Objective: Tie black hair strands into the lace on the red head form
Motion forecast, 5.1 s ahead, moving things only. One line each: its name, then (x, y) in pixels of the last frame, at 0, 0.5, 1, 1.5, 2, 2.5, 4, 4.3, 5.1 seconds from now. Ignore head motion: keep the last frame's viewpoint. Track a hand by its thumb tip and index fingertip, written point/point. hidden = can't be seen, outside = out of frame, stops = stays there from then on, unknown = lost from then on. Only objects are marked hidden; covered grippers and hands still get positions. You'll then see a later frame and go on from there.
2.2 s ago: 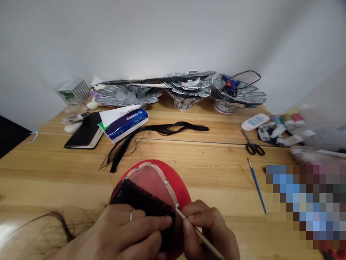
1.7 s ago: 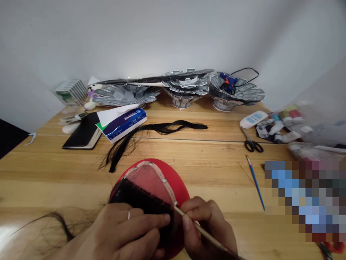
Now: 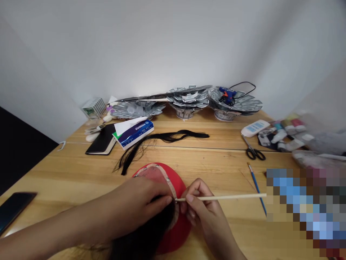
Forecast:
wooden-handled ventilating hook: (222, 198) (222, 194) (221, 195) (219, 194) (218, 193) (217, 192) (216, 197) (215, 202) (216, 197)
left hand: (170, 198)/(166, 210) (160, 204)/(161, 213) (164, 199)/(163, 211) (159, 202)/(159, 213) (159, 202)/(158, 216) (160, 224)/(163, 233) (163, 201)/(161, 217) (164, 197)/(160, 216) (164, 212)/(166, 224)
right hand: (184, 189)/(190, 200) (184, 187)/(189, 197) (185, 187)/(187, 194) (185, 187)/(187, 193) (186, 186)/(186, 192) (187, 185)/(186, 192) (187, 191)/(188, 198) (187, 196)/(188, 203) (186, 195)/(185, 203)

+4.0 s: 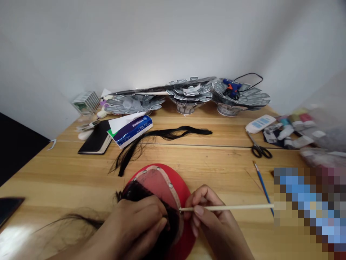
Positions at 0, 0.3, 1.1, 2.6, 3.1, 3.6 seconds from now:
wooden-handled ventilating hook: (227, 208) (226, 214) (227, 208) (227, 206) (228, 218) (227, 217)
left hand: (166, 216)/(163, 235) (167, 211)/(162, 232) (168, 236)/(170, 247) (157, 226)/(158, 238) unknown
right hand: (193, 201)/(193, 207) (193, 207)/(194, 212) (192, 205)/(190, 212) (191, 198)/(188, 205) (190, 206)/(187, 214) (190, 207)/(187, 216)

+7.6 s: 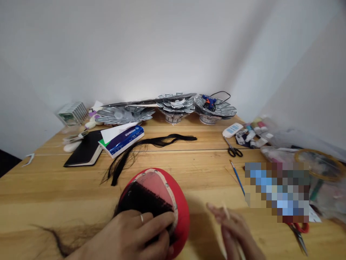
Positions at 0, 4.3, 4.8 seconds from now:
wooden-handled ventilating hook: (234, 235) (192, 206) (201, 188)
right hand: (214, 220)/(210, 210) (176, 195)/(178, 200) (179, 181)/(182, 192)

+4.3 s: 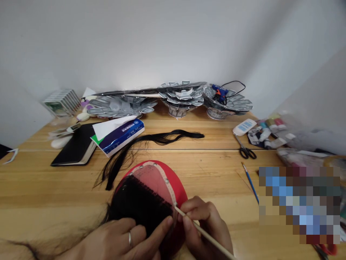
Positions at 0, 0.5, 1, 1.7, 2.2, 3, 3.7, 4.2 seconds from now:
wooden-handled ventilating hook: (205, 234) (219, 212) (220, 192) (222, 190) (215, 186) (216, 191) (222, 200) (224, 206)
right hand: (183, 214)/(186, 223) (189, 200)/(191, 212) (184, 193)/(189, 202) (183, 193)/(189, 201) (187, 188)/(187, 194) (182, 191)/(188, 197) (187, 198)/(190, 207) (188, 195)/(188, 206)

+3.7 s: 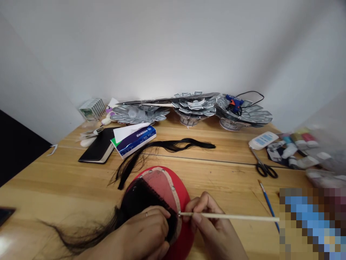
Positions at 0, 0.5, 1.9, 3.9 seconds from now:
wooden-handled ventilating hook: (229, 217) (231, 223) (232, 241) (234, 228)
left hand: (162, 231)/(165, 253) (161, 238)/(165, 251) (173, 237)/(169, 259) (164, 253)/outside

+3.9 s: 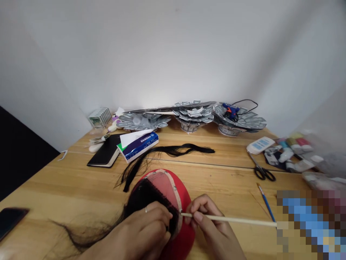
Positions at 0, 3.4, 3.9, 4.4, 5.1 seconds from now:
wooden-handled ventilating hook: (229, 220) (132, 240) hidden hidden outside
small lock of black hair: hidden hidden hidden (99, 224) (171, 195)
right hand: (195, 206)/(191, 214) outside/(115, 238) unknown

